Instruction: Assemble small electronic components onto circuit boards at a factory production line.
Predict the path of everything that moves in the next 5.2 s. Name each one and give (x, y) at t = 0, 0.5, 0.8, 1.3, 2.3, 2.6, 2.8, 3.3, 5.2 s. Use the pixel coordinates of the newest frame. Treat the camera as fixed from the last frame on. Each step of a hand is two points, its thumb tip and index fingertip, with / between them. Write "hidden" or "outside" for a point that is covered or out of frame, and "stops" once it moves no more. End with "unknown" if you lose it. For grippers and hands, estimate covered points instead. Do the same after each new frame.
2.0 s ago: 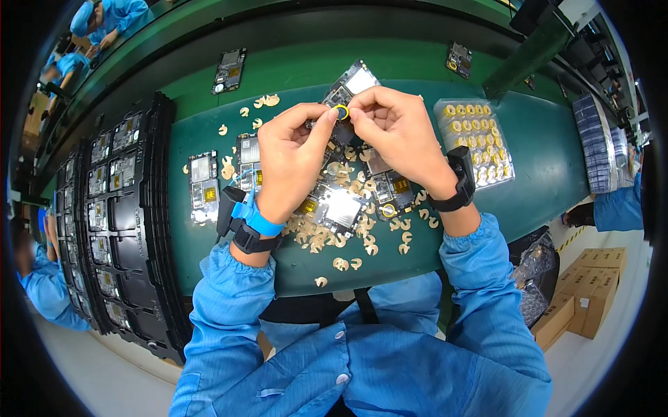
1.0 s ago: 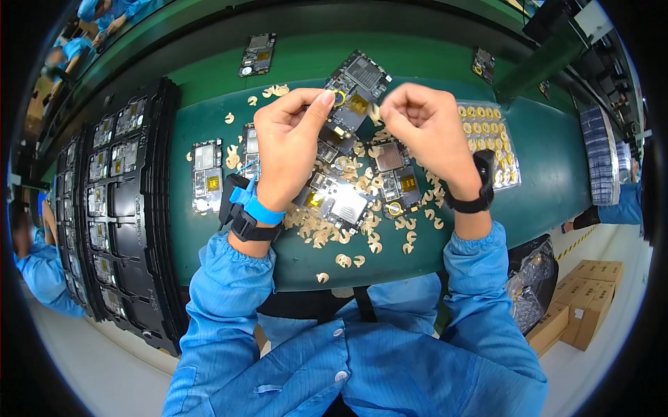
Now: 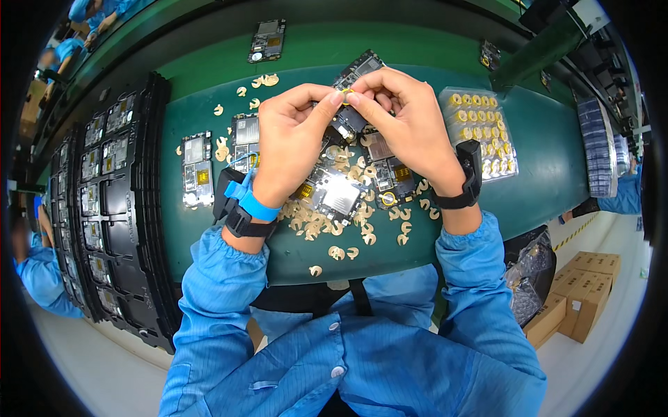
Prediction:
black circuit board with metal shields: (357, 81) (373, 76) (377, 78) (376, 77) (373, 68) (368, 65) (352, 59) (393, 26) (470, 47)
black circuit board with metal shields: (267, 41) (267, 41) (267, 41) (267, 41) (267, 41) (267, 41) (267, 41) (267, 41) (365, 72)
yellow-rimmed coin battery: (345, 96) (346, 102) (344, 106) (344, 108) (337, 98) (333, 96) (326, 94) (387, 48) hidden
left hand: (341, 96)/(345, 97) (327, 95)/(334, 75) (333, 97)/(346, 81) (338, 99)/(347, 79) (332, 94)/(337, 65) (326, 89)/(333, 63) (317, 85)/(325, 61) (322, 78)/(324, 63) (337, 103)/(355, 94)
right hand: (357, 97)/(359, 91) (359, 96)/(361, 95) (357, 100)/(361, 100) (355, 101)/(360, 102) (348, 97)/(355, 95) (349, 106)/(347, 94) (348, 104)/(345, 88) (402, 38)/(407, 47) (372, 96)/(355, 74)

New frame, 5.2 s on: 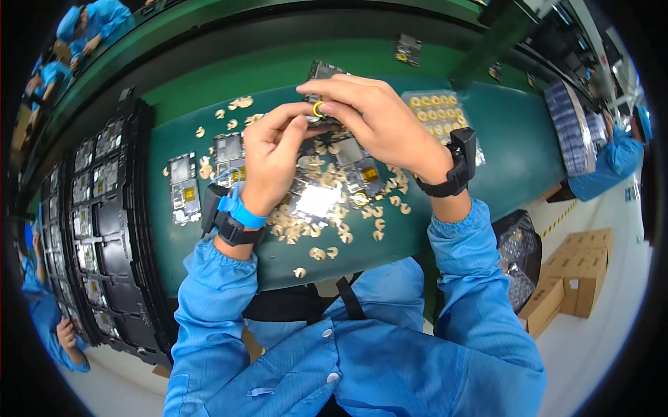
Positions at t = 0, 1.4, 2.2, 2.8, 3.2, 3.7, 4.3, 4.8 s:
black circuit board with metal shields: (325, 85) (302, 91) (303, 98) (311, 85) (314, 87) (312, 93) (310, 95) (304, 95)
yellow-rimmed coin battery: (319, 108) (277, 98) (280, 99) (275, 103) (285, 118) stops
left hand: (303, 115)/(318, 106) (298, 104)/(309, 103) (297, 102)/(311, 105) (297, 105)/(301, 89) (296, 104)/(306, 93) (297, 106)/(308, 92) (299, 106)/(308, 90) (304, 108)/(306, 90)
right hand: (332, 105)/(316, 88) (317, 106)/(319, 103) (319, 105)/(318, 96) (323, 94)/(322, 97) (318, 106)/(323, 106) stops

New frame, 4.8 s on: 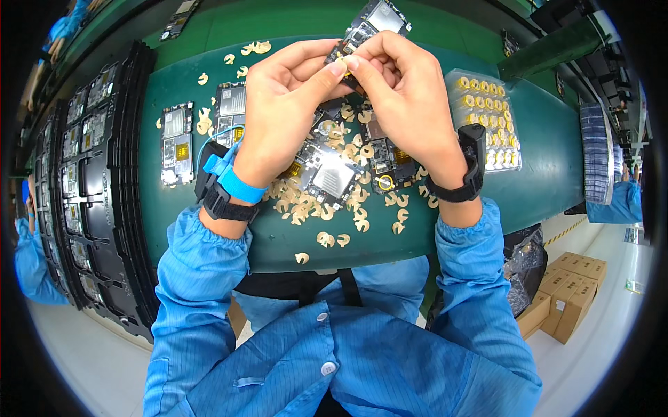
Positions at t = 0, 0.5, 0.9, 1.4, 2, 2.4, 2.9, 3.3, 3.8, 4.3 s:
black circuit board with metal shields: (369, 33) (365, 25) (363, 26) (383, 37) (394, 7) (469, 4) stops
yellow-rimmed coin battery: (345, 67) (337, 61) (336, 63) (350, 70) (377, 31) (458, 20) (458, 20) (458, 20) (458, 20) hidden
left hand: (338, 62)/(342, 42) (335, 59)/(337, 37) (336, 59)/(336, 38) (325, 58)/(326, 40) (319, 54)/(308, 32) (310, 47)/(314, 36) (322, 52)/(330, 45) (324, 53)/(333, 48) (345, 68)/(353, 62) (322, 47)/(326, 44)
right hand: (352, 61)/(360, 64) (350, 62)/(360, 63) (351, 62)/(357, 58) (348, 61)/(356, 55) (393, 13)/(399, 28) (495, 75)/(498, 73) (505, 102)/(507, 101) (508, 144)/(512, 131) (476, 109)/(474, 99) (352, 50)/(351, 48)

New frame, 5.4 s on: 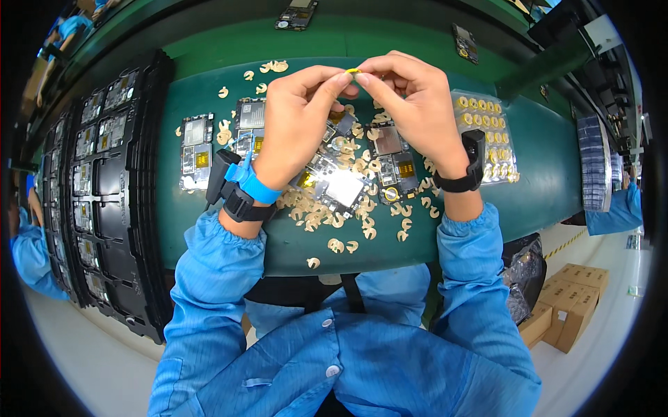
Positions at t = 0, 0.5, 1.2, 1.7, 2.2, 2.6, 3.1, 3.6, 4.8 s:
black circuit board with metal shields: (297, 14) (297, 14) (319, 5) (309, 22) (359, 32) (355, 41) (350, 40) (349, 47) (331, 52)
yellow-rimmed coin battery: (353, 72) (348, 73) (353, 29) (356, 4) (339, 67) (337, 68) (337, 67) (336, 66) (311, 55)
left hand: (342, 76)/(350, 76) (340, 74)/(350, 80) (309, 73)/(302, 56) (307, 56)/(318, 51) (321, 63)/(337, 59) (323, 62)/(340, 58) (327, 63)/(339, 57) (331, 63)/(337, 55) (311, 57)/(316, 48)
right hand: (366, 79)/(365, 72) (360, 83)/(359, 71) (314, 16)/outside (319, 38)/(358, 9) (349, 66)/(352, 71) (348, 68)/(352, 70) (347, 68)/(352, 71) (344, 68)/(346, 68) (371, 43)/(380, 53)

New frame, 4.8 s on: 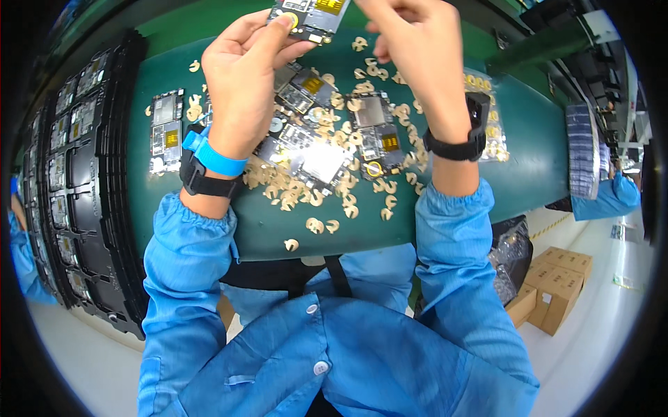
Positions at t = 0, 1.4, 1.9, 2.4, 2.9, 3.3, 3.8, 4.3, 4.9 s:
black circuit board with metal shields: (377, 134) (398, 125) (364, 41) (355, 36) (359, 40) (365, 38) (363, 37) (355, 36) (355, 38)
yellow-rimmed coin battery: (374, 169) (404, 165) (353, 68) (348, 54) (352, 57) (354, 55) (355, 54) (354, 59) (355, 60)
left hand: (289, 21)/(295, 13) (343, 98)/(344, 93) (344, 45)/(361, 54) (331, 51)/(343, 36) (328, 57)/(346, 35) (313, 49)/(334, 29) (310, 57)/(341, 28) (324, 54)/(335, 32) (323, 60)/(327, 36)
right hand: (356, 7)/(365, 19) (401, 131)/(434, 68) (378, 50)/(391, 18) (356, 90)/(370, 51) (360, 93)/(378, 51) (363, 91)/(384, 44) (364, 86)/(390, 38) (368, 82)/(398, 32) (371, 78)/(403, 24)

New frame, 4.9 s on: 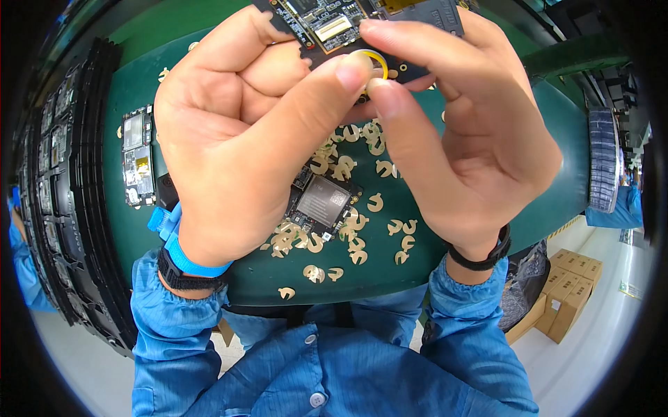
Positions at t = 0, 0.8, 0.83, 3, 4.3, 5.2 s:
black circuit board with metal shields: (365, 26) (365, 15) (365, 19) outside stops
yellow-rimmed coin battery: (367, 69) (366, 68) (368, 70) outside stops
left hand: (313, 65)/(322, 25) (328, 69)/(335, 24) (334, 71)/(340, 26) (284, 34)/(299, 25) (309, 29)/(325, 28) (315, 35)/(334, 37)
right hand: (394, 94)/(451, 5) (392, 85)/outside (391, 83)/outside (533, 66)/(529, 52) (355, 39)/(350, 34) (371, 59)/(374, 59)

